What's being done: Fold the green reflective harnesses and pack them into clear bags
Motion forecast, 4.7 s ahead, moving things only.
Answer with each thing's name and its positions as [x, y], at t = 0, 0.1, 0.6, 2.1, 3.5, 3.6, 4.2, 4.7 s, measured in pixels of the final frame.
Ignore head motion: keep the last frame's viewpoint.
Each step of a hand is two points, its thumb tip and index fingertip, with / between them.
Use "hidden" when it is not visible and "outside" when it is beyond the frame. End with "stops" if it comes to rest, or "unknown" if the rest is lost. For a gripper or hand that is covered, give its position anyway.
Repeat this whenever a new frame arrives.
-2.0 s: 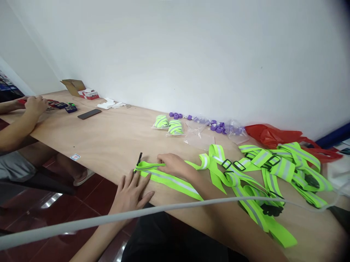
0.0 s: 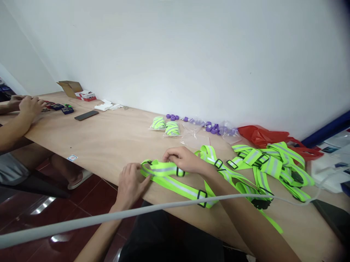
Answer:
green reflective harness with black buckles: [207, 178] [207, 182] [207, 172] [207, 170] [207, 174] stops
left hand: [149, 173]/[144, 166] [153, 173]/[152, 159] [156, 173]/[166, 167] [159, 168]/[159, 151] [160, 182]/[166, 178] [161, 182]/[167, 177] [163, 167]/[167, 171] [160, 162]/[153, 168]
right hand: [171, 157]/[164, 162] [171, 156]/[164, 162] [183, 200]/[183, 194] [169, 160]/[169, 162] [175, 179]/[168, 172] [173, 181]/[165, 171] [171, 179]/[161, 181] [171, 177]/[170, 160]

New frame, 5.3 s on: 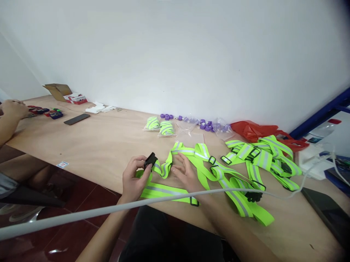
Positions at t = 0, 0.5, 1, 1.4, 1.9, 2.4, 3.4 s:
left hand: [150, 165]/[148, 169] [168, 186]/[168, 185] [145, 191]/[150, 175] [143, 192]/[146, 183] [143, 193]/[142, 188] [141, 187]/[142, 181] [156, 159]/[152, 159]
right hand: [173, 167]/[176, 152] [178, 171]/[171, 172] [168, 185]/[170, 183] [177, 184]/[174, 182] [185, 186]/[176, 182] [197, 181]/[191, 180] [193, 173]/[192, 165]

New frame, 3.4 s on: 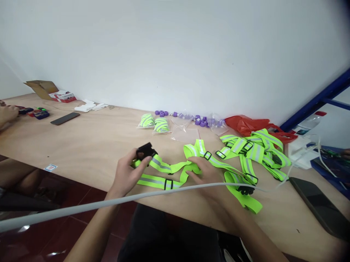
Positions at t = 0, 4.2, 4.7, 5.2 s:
green reflective harness with black buckles: [191, 167] [183, 161] [181, 160] [178, 189]
left hand: [150, 157]/[146, 158] [65, 89]/[61, 88] unknown
right hand: [189, 170]/[187, 161] [334, 134]/[347, 128] outside [257, 158]/[255, 156]

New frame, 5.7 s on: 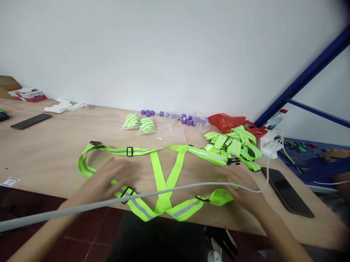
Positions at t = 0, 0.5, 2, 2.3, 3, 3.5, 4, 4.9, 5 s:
green reflective harness with black buckles: [165, 189] [170, 176] [167, 138] [157, 155] [172, 171] [166, 157] [176, 157] [179, 131] [178, 145]
left hand: [127, 177]/[131, 166] [137, 193]/[130, 195] [112, 70]/[123, 59] [136, 68]/[143, 66] [191, 116]/[190, 117] [152, 179]/[153, 186] [176, 166]/[171, 152] [74, 27]/outside [83, 33]/outside
right hand: [218, 181]/[216, 173] [206, 189]/[204, 191] unknown

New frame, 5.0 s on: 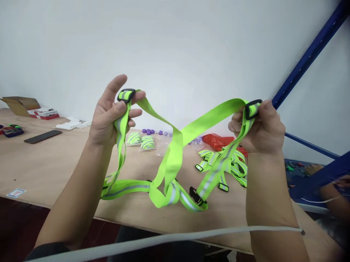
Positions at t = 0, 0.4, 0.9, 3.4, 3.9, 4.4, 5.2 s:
green reflective harness with black buckles: [174, 153] [182, 166] [171, 164] [174, 167] [174, 165] [171, 169] [169, 167]
left hand: [127, 93]/[125, 77] [146, 105]/[149, 96] [164, 140]/[163, 136] [155, 209]/[162, 199] [152, 199]/[157, 189] unknown
right hand: [263, 101]/[246, 113] [246, 124]/[236, 126] [189, 139]/[189, 139] [282, 220]/[294, 216] [286, 206]/[291, 215] [213, 207]/[213, 197] [213, 206]/[214, 203]

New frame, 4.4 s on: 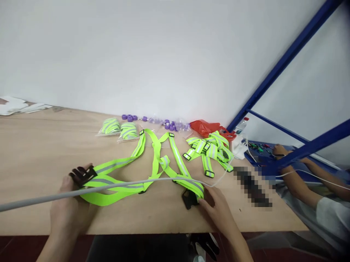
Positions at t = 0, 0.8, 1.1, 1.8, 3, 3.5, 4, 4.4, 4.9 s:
right hand: [199, 196]/[200, 185] [199, 194]/[200, 190] [214, 192]/[209, 180] [206, 202]/[210, 186] [160, 168]/[155, 165] [156, 173]/[152, 165] [160, 169]/[155, 170] [163, 168]/[161, 167] [200, 183]/[199, 174]

